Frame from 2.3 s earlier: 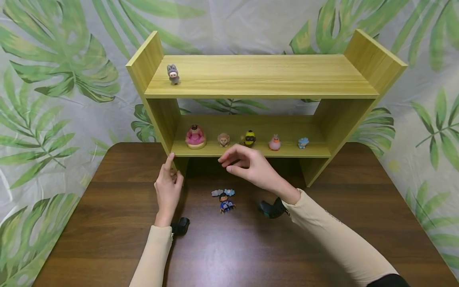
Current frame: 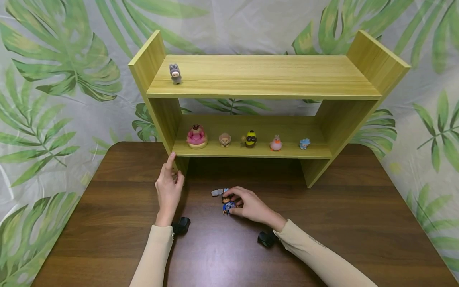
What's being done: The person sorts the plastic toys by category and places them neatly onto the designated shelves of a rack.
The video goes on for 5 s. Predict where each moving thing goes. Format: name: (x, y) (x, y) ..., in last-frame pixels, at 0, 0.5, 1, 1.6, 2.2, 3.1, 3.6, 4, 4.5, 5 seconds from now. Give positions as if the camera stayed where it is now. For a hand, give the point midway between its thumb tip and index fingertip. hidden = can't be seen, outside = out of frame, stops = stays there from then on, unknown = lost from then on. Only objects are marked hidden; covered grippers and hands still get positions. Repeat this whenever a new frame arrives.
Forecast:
blue-shirted toy figure with black hair: (228, 205) (229, 206) (230, 202) (233, 196) (237, 192) (238, 187) (239, 183) (238, 178) (238, 171) (238, 163)
right hand: (229, 203) (230, 202) (231, 199) (234, 193) (237, 190) (238, 185) (239, 181) (239, 177) (239, 170) (240, 161)

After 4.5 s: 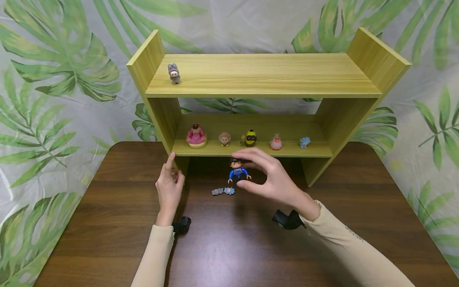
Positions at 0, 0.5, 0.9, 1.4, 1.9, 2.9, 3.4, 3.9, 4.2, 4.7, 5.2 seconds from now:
blue-shirted toy figure with black hair: (237, 171) (238, 163) (237, 155) (236, 146) (231, 132) (222, 103) (216, 86) (213, 77) (211, 71) stops
right hand: (239, 170) (240, 161) (238, 154) (236, 145) (233, 131) (223, 101) (217, 85) (213, 77) (211, 70) stops

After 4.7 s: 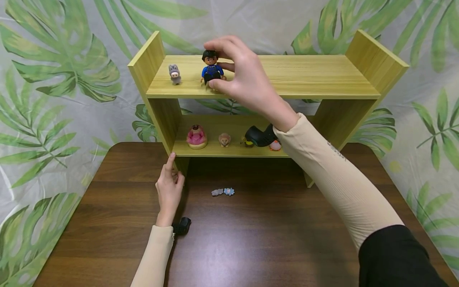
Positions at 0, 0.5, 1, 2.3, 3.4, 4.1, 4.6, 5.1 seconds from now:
right hand: (212, 67) (211, 69) (212, 68) (246, 82) (248, 149) (241, 177) (238, 185) (234, 188)

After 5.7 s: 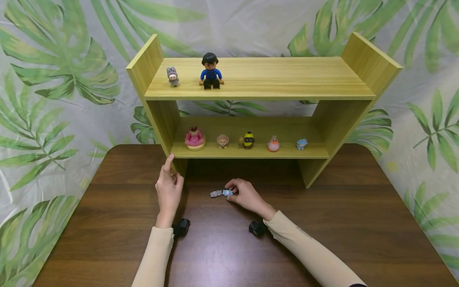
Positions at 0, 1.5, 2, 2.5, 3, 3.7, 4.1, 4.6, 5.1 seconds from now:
light blue hooded figurine: (227, 193) (236, 190) (238, 188) (239, 185) (241, 181) (246, 171) (249, 163) (253, 150) (256, 138)
right hand: (229, 192) (238, 188) (238, 186) (239, 183) (241, 178) (245, 171) (249, 162) (254, 150) (257, 138)

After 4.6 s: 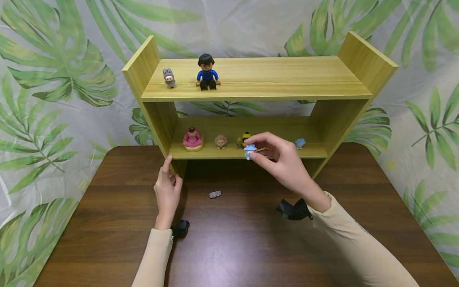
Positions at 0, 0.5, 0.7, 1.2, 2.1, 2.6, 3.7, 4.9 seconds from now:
light blue hooded figurine: (250, 151) (253, 139) (253, 133) (254, 118) (260, 87) (261, 75) stops
right hand: (251, 151) (254, 138) (255, 134) (256, 118) (262, 86) (262, 73) (260, 73) (275, 76)

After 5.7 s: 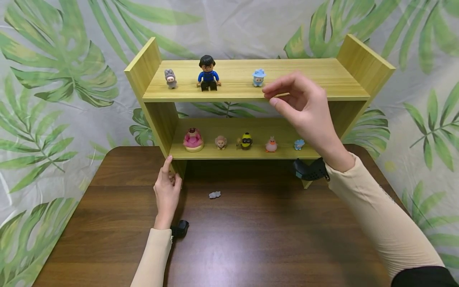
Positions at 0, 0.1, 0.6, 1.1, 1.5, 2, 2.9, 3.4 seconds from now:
right hand: (272, 96) (270, 101) (259, 131) (245, 157) (242, 173) (237, 187) (225, 194) (217, 194)

